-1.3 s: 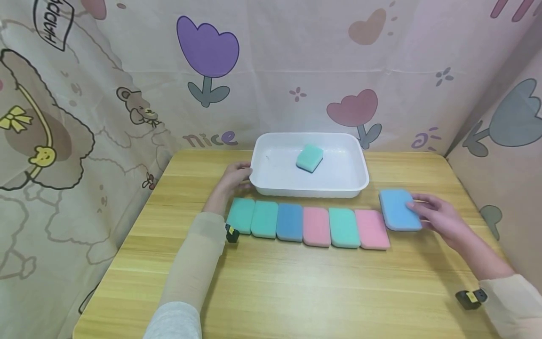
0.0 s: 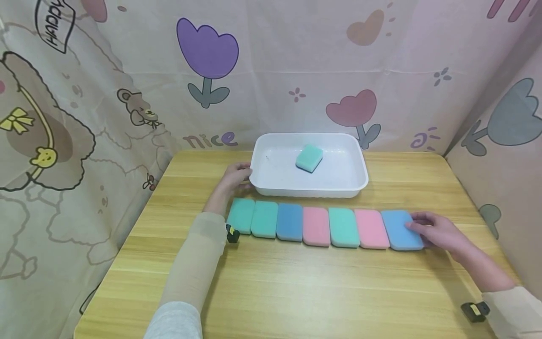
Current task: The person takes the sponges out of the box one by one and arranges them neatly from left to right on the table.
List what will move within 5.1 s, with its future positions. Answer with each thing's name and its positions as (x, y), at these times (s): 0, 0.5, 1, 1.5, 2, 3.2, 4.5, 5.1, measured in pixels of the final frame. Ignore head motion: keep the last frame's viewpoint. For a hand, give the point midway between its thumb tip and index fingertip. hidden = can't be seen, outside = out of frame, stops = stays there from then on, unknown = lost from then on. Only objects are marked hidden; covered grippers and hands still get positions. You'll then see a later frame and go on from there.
mint green sponge: (309, 158) (309, 158) (309, 158) (309, 158) (309, 158) (309, 158) (308, 154) (307, 146)
right hand: (409, 221) (408, 222) (409, 211) (385, 166) (340, 137) (309, 149) (309, 148) (309, 136)

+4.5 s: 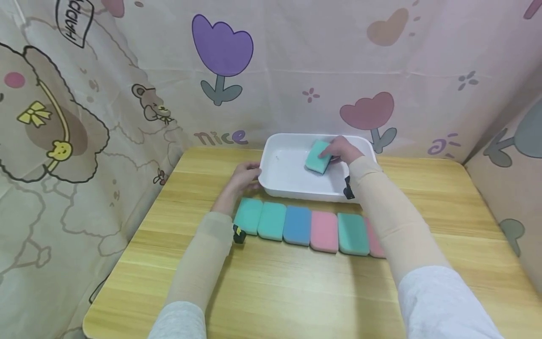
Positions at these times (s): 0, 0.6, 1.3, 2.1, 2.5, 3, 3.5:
mint green sponge: (319, 156) (319, 148) (334, 149) (385, 165) (417, 183) (444, 210) (448, 234)
right hand: (321, 150) (321, 138) (336, 138) (391, 151) (424, 171) (454, 197) (455, 218)

